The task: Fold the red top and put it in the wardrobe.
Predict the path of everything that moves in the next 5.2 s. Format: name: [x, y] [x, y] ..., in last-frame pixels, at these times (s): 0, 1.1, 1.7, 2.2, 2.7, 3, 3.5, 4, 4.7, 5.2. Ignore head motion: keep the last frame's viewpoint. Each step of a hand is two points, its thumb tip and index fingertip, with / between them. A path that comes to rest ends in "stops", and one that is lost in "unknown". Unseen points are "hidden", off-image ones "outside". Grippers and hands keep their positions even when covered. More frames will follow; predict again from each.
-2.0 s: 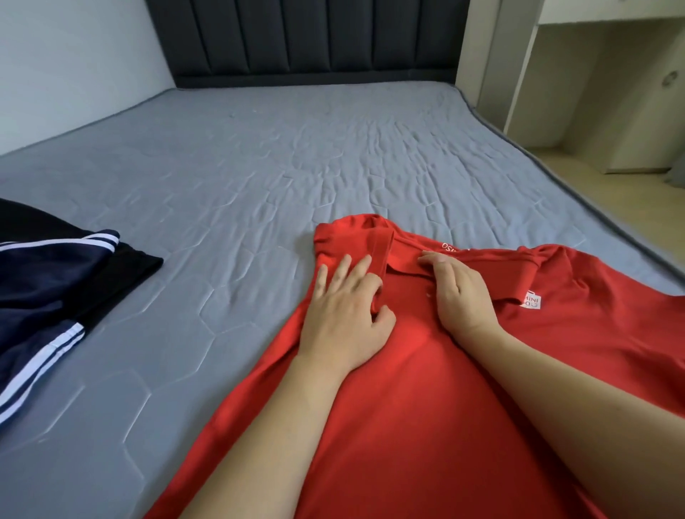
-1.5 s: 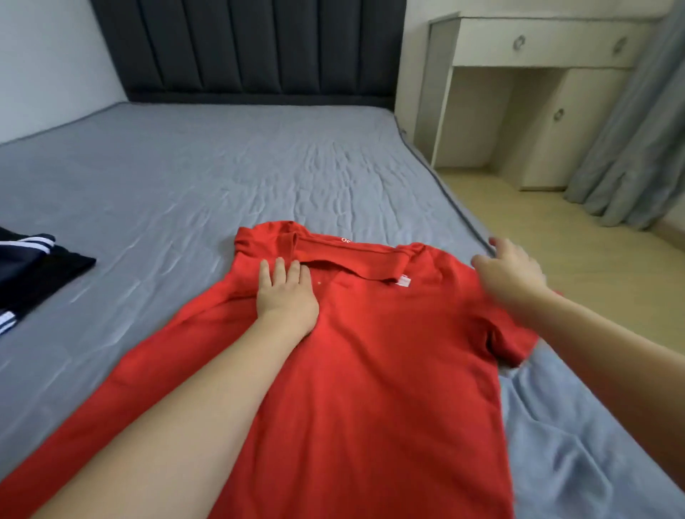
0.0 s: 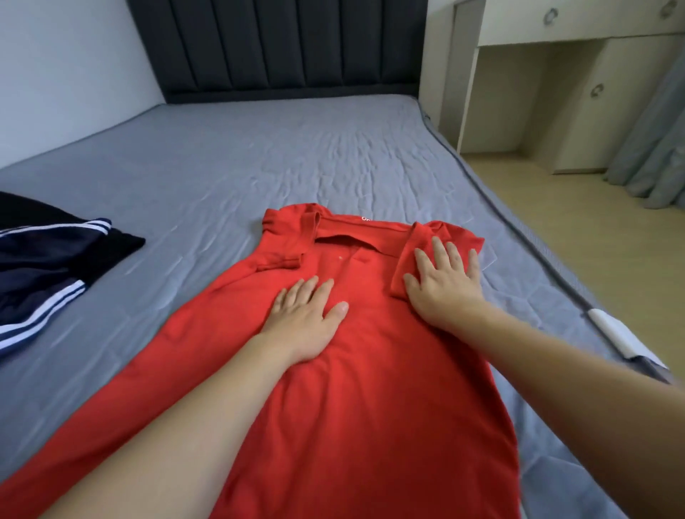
red polo top: [359, 358] [301, 374] [332, 323] [382, 276] [373, 288] [373, 288] [376, 298] [365, 281] [315, 271] outside
left hand: [342, 301]/[328, 277] [190, 416]/[192, 432] [155, 293]/[160, 287] [251, 183]/[248, 191] [268, 189]/[263, 194] [274, 211]/[267, 212] [356, 227]/[351, 215] [256, 258]/[232, 270] [252, 254]/[254, 259] outside
right hand: [409, 274]/[421, 248] [329, 472]/[332, 470] [448, 290]/[436, 286] [498, 217]/[504, 225] [487, 243]/[487, 255] [487, 245]/[488, 256] [456, 248]/[443, 227] [431, 239]/[434, 238] [272, 189]/[291, 189] outside

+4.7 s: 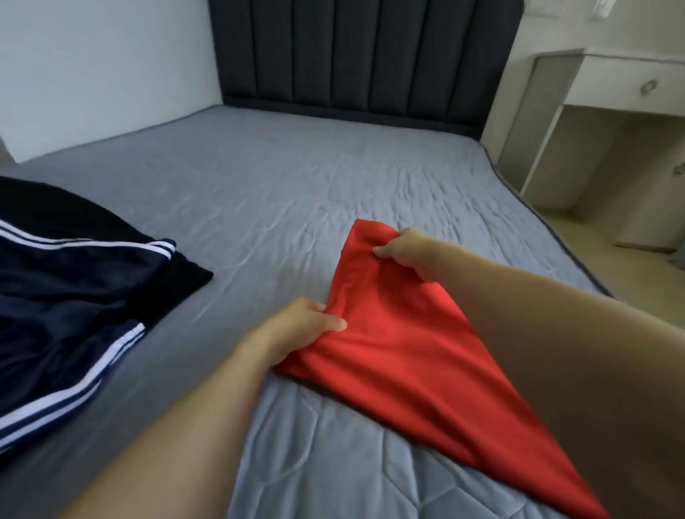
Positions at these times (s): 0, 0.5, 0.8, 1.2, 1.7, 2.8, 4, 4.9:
red polo top: [412, 358] [372, 32] [633, 231] [517, 512] [430, 459] [403, 458] [411, 459] [417, 470]
left hand: [343, 326]/[339, 328] outside unknown
right hand: [370, 249]/[385, 248] outside outside outside/[682, 433] [497, 296]/[490, 304] [420, 323]/[426, 328] [416, 333]/[440, 355] [438, 317]/[440, 339]

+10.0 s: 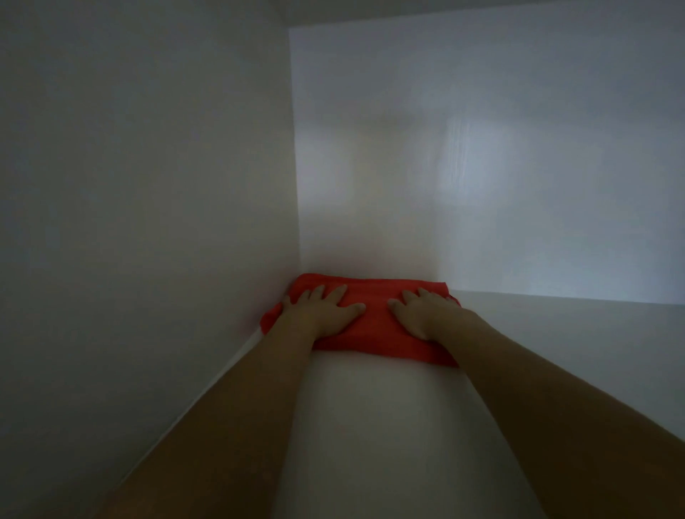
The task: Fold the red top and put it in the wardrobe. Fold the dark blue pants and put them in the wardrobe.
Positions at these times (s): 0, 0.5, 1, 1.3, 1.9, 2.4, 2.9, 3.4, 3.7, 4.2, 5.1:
red polo top: [369, 319] [368, 312] [377, 312] [354, 311] [354, 311] hidden hidden hidden hidden hidden hidden
left hand: [362, 305]/[342, 282] [361, 300]/[341, 279] [362, 294]/[342, 274] [442, 287]/[420, 252] unknown
right hand: [390, 301]/[399, 290] [387, 295]/[398, 284] [402, 276]/[410, 277] [535, 300]/[547, 284] unknown

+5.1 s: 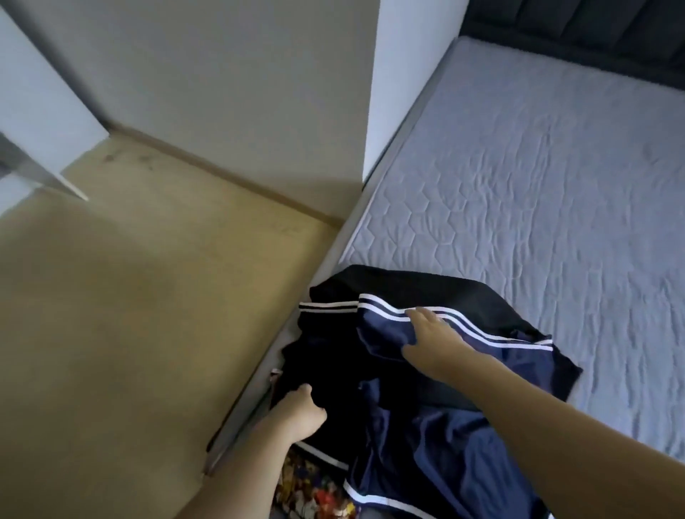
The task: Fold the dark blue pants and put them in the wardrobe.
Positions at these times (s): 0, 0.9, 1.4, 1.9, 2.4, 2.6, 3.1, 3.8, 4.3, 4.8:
dark blue pants with white stripes: [428, 423] [425, 404] [467, 425] outside hidden hidden hidden hidden hidden outside
left hand: [320, 409]/[310, 383] [500, 444]/[494, 409] [524, 436]/[526, 444] outside unknown
right hand: [404, 345]/[408, 305] [519, 409]/[525, 398] [557, 447]/[561, 448] outside unknown

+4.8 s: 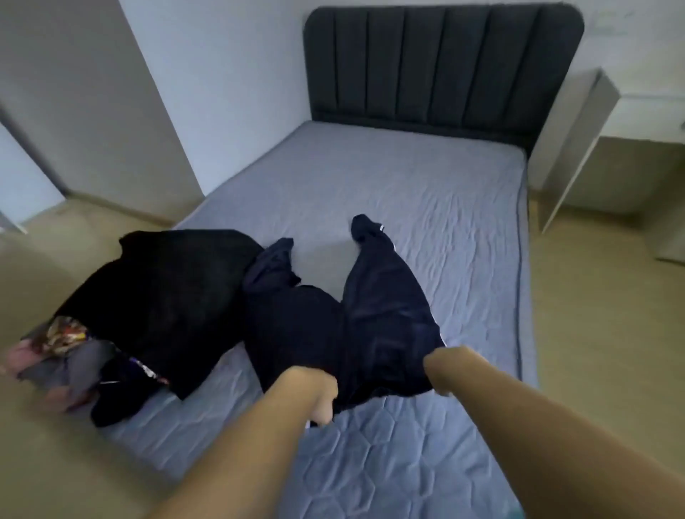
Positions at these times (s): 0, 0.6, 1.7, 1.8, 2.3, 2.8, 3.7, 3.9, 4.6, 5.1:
dark blue pants with white stripes: [348, 326] [353, 417] [400, 452] [409, 440] [434, 419] [430, 416] [440, 415] [438, 404] [440, 433] [443, 450]
left hand: [316, 416]/[315, 415] [337, 518]/[325, 507] [324, 418]/[323, 418] [341, 394]/[340, 395] [429, 431]/[427, 408] [402, 428]/[393, 418] [459, 426]/[452, 430] [474, 422]/[468, 424] outside/[480, 498] [428, 466]/[434, 470]
right hand: [438, 383]/[431, 373] [419, 472]/[428, 450] outside [407, 518]/[411, 511] [488, 492]/[498, 497] [475, 471]/[481, 462] [499, 472]/[506, 480] [523, 479]/[511, 474] [520, 482]/[521, 508] [489, 472]/[489, 462]

